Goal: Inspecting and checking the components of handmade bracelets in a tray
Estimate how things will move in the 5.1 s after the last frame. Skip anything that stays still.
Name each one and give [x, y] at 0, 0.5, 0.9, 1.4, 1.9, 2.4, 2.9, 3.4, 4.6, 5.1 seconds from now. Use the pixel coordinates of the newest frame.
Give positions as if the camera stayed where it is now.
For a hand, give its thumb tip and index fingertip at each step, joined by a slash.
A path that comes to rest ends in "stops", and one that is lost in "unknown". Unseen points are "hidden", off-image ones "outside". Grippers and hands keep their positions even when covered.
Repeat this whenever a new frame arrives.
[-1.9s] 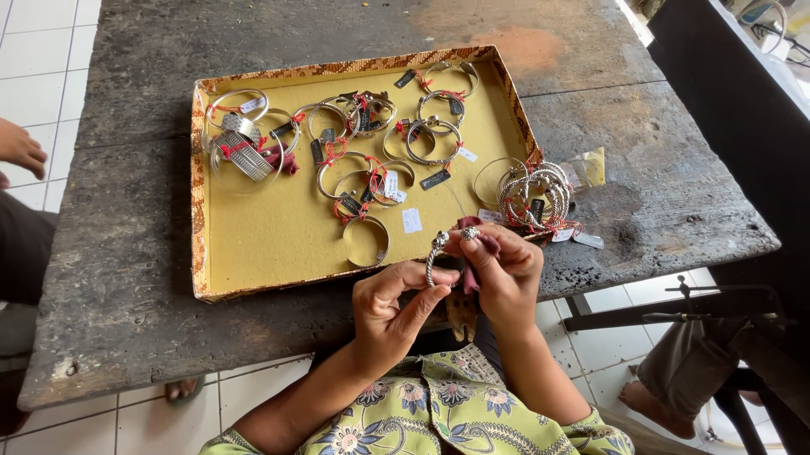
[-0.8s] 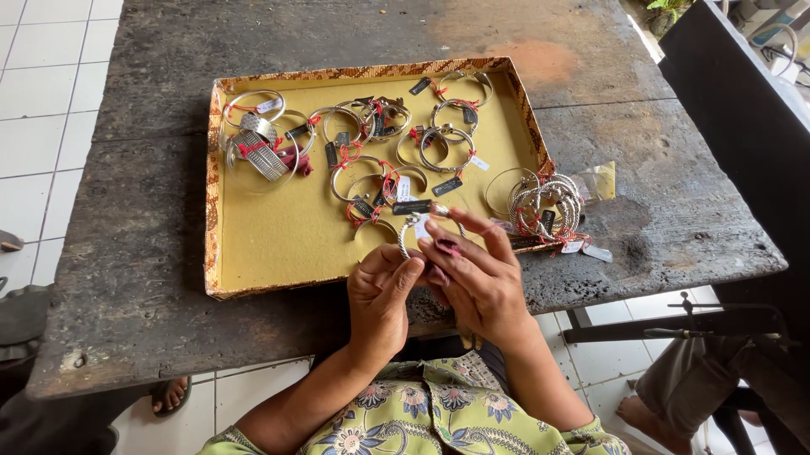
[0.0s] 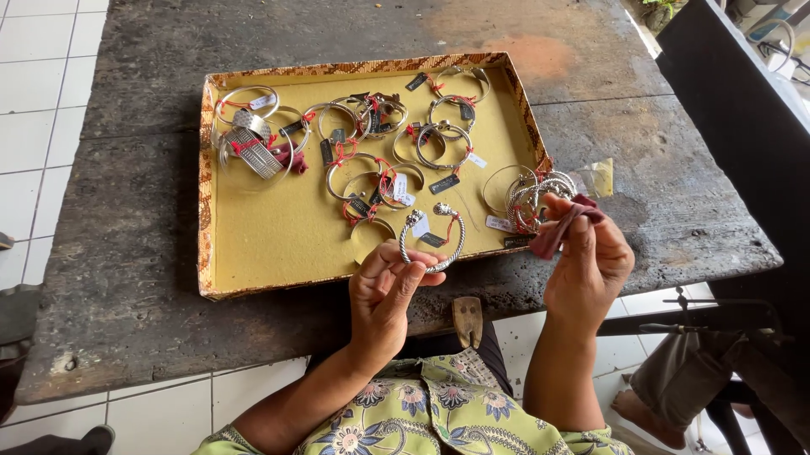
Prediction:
twisted silver cuff bracelet: [433, 239] [445, 250] [451, 258] [451, 257] [452, 253] [450, 253] [451, 252] [449, 255] stops
maroon polishing cloth: [564, 225] [460, 234] [468, 251] [469, 239] [516, 221] [495, 213] [471, 232] [467, 236] [487, 241] [480, 239]
left hand: [419, 265]/[426, 262] [431, 269]/[441, 265] [433, 271]/[443, 267] [439, 277]/[449, 267] [432, 270]/[441, 261] [435, 271]/[444, 264] [435, 269]/[448, 260] [434, 268]/[447, 260] [425, 266]/[439, 261] [425, 270]/[439, 262]
right hand: [582, 220]/[562, 211] [456, 221]/[445, 198] [486, 254]/[459, 252] [467, 244]/[452, 212] [528, 215]/[506, 183] [488, 225]/[487, 216] [465, 242]/[465, 205] [468, 240]/[453, 225] [470, 255]/[459, 247] [472, 246]/[465, 241]

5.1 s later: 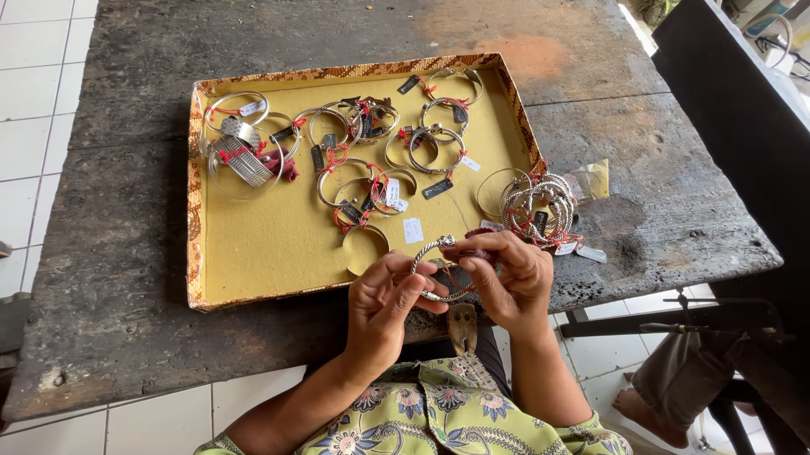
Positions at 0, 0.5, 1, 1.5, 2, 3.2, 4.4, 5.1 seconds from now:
twisted silver cuff bracelet: [443, 269] [437, 269] [445, 270] [441, 266] [447, 269] [445, 274] [438, 266] [360, 187]
maroon polishing cloth: [472, 248] [465, 255] [474, 250] [477, 246] [476, 244] [462, 255] [462, 245] [379, 176]
left hand: [417, 280]/[432, 271] [417, 287]/[425, 286] [420, 285]/[431, 279] [417, 283]/[425, 280] [440, 297]/[444, 291] [430, 287]/[440, 280] [414, 275]/[426, 266] [344, 187]/[354, 181]
right hand: [464, 255]/[458, 250] [465, 263]/[449, 245] [484, 248]/[462, 251] [505, 242]/[470, 225] [454, 251]/[465, 252] [453, 258]/[437, 233] [452, 247]/[446, 242] [378, 177]/[359, 153]

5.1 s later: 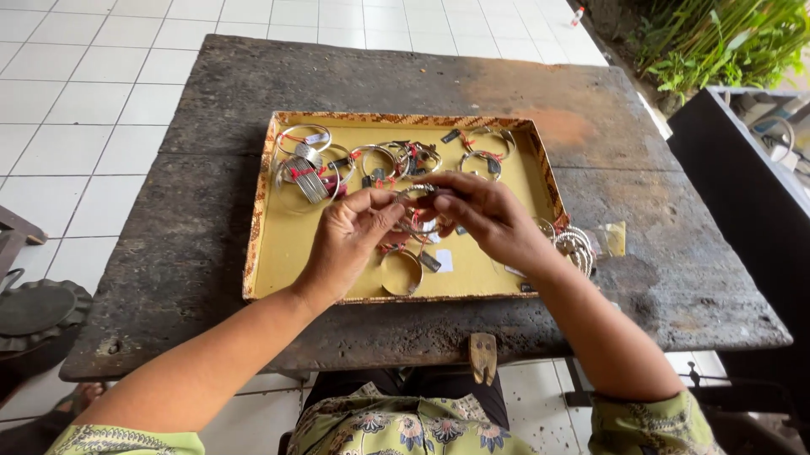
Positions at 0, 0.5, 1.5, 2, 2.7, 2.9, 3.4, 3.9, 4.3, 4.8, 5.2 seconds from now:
twisted silver cuff bracelet: [416, 209] [421, 223] [419, 228] [410, 220] [412, 218] [413, 217] [413, 221] [414, 229] stops
maroon polishing cloth: [434, 201] [428, 216] [440, 214] [434, 209] [433, 210] [439, 202] [425, 211] [432, 228] [449, 194] [427, 209] [426, 212]
left hand: [404, 206]/[410, 203] [407, 231]/[414, 230] [401, 234]/[405, 237] [388, 216]/[394, 224] [394, 217]/[400, 222] [394, 219]/[401, 221] [394, 218]/[405, 221] [401, 227]/[409, 233] [394, 220]/[406, 223] [398, 224]/[406, 228] [400, 225]/[409, 230]
right hand: [435, 201]/[418, 181] [442, 206]/[415, 206] [433, 224]/[431, 226] [449, 199]/[430, 204] [433, 203]/[420, 221] [441, 192]/[426, 216] [430, 210]/[414, 189] [433, 220]/[417, 219] [460, 177]/[446, 194] [422, 221]/[418, 205] [427, 216]/[414, 217]

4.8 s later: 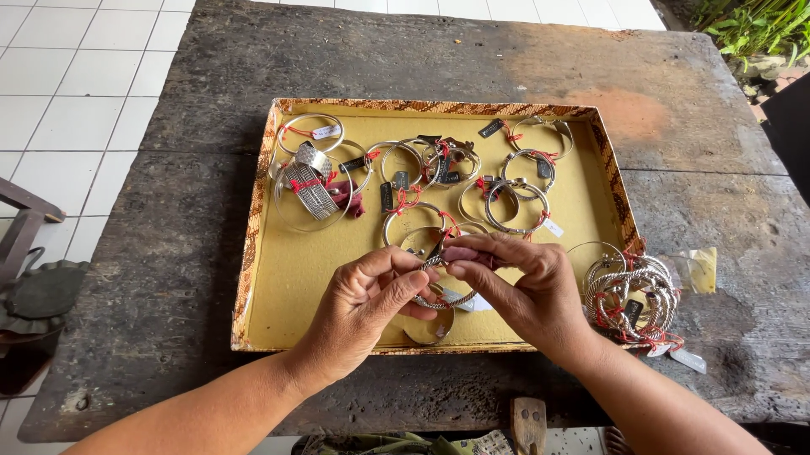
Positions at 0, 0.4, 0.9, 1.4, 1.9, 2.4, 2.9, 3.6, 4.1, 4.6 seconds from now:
twisted silver cuff bracelet: [444, 281] [448, 284] [454, 301] [453, 301] [443, 281] [443, 299] [438, 293] [435, 282] [441, 278] [421, 259]
maroon polishing cloth: [462, 255] [459, 258] [463, 264] [471, 279] [491, 246] [455, 289] [457, 287] [458, 255] [459, 258] [460, 247]
left hand: [422, 280]/[432, 280] [425, 282]/[436, 284] [433, 292]/[436, 294] [430, 291]/[433, 294] [422, 278]/[424, 281] [435, 299]/[434, 306] [440, 304]/[430, 317] [423, 274]/[428, 280] [414, 263]/[422, 272] [399, 252]/[411, 265]
right hand: [454, 273]/[448, 248] [461, 266]/[443, 259] [466, 270]/[456, 307] [459, 297]/[446, 293] [515, 229]/[462, 235] [447, 307]/[436, 289] [458, 288]/[450, 300] [451, 259]/[445, 252] [460, 256]/[443, 259] [448, 257]/[431, 237]

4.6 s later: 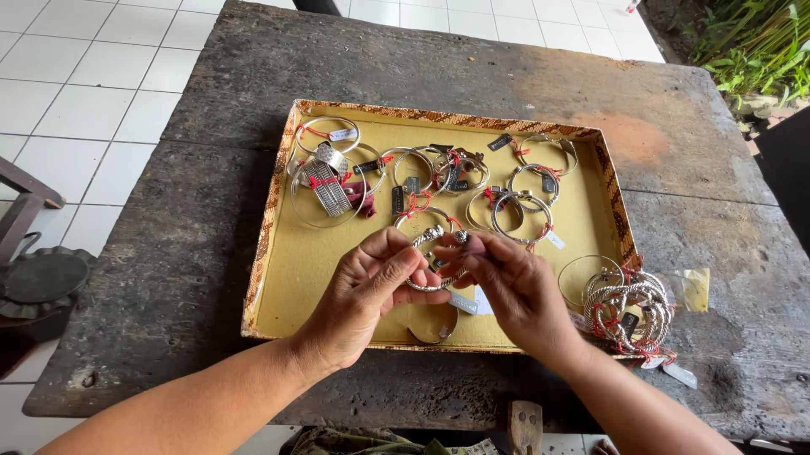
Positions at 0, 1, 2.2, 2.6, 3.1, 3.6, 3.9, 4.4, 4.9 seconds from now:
twisted silver cuff bracelet: [434, 259] [437, 287] [448, 283] [451, 275] [455, 269] [446, 272] [453, 258] [455, 245] [442, 271]
maroon polishing cloth: [472, 250] [470, 278] [472, 256] [468, 251] [465, 243] [462, 248] [475, 253] [481, 259] [468, 276]
left hand: [414, 251]/[424, 264] [445, 283]/[450, 255] [446, 294]/[442, 310] [452, 290]/[445, 309] [446, 284]/[443, 303] [440, 285]/[442, 296] [445, 273]/[449, 247] [428, 230]/[453, 233] [420, 256]/[447, 264]
right hand: [460, 258]/[444, 239] [456, 291]/[459, 274] [466, 266]/[453, 251] [462, 257]/[452, 242] [458, 257]/[453, 241] [461, 258]/[451, 247] [468, 245]/[467, 245] [486, 243]/[479, 253] [473, 270]/[474, 259]

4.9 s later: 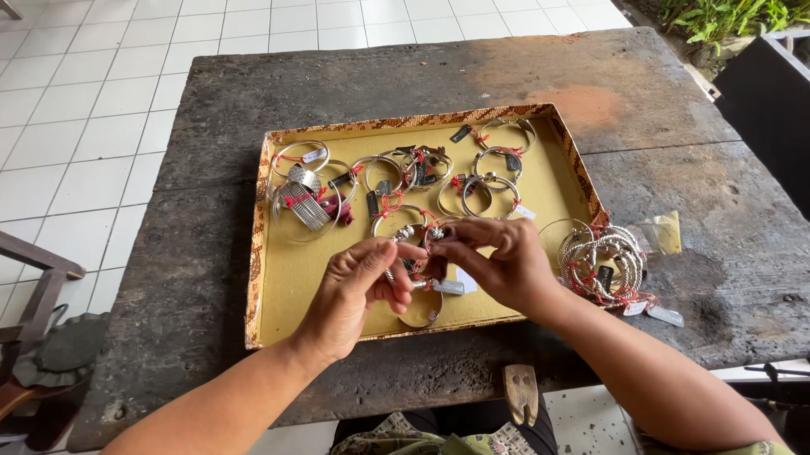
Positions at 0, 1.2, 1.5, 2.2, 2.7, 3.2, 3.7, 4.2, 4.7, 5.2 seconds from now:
twisted silver cuff bracelet: [413, 257] [426, 259] [415, 253] [417, 254] [426, 271] [426, 271] [437, 273] [433, 267] [423, 240] [432, 252]
maroon polishing cloth: [437, 257] [442, 250] [449, 263] [445, 254] [458, 274] [457, 245] [475, 269] [451, 232] stops
left hand: [388, 245]/[418, 250] [421, 289]/[431, 308] [385, 243]/[416, 248] [393, 257]/[422, 272] [405, 273]/[433, 294] [411, 269]/[435, 288] [418, 275]/[439, 291] [415, 275]/[437, 287] [398, 257]/[425, 271] [428, 285]/[446, 299]
right hand: [440, 250]/[440, 240] [439, 255]/[435, 244] [438, 252]/[434, 263] [445, 241]/[428, 255] [447, 256]/[431, 253] [444, 263]/[428, 230] [455, 239]/[431, 244] [442, 259]/[430, 228] [466, 219]/[437, 200] [442, 243]/[419, 246]

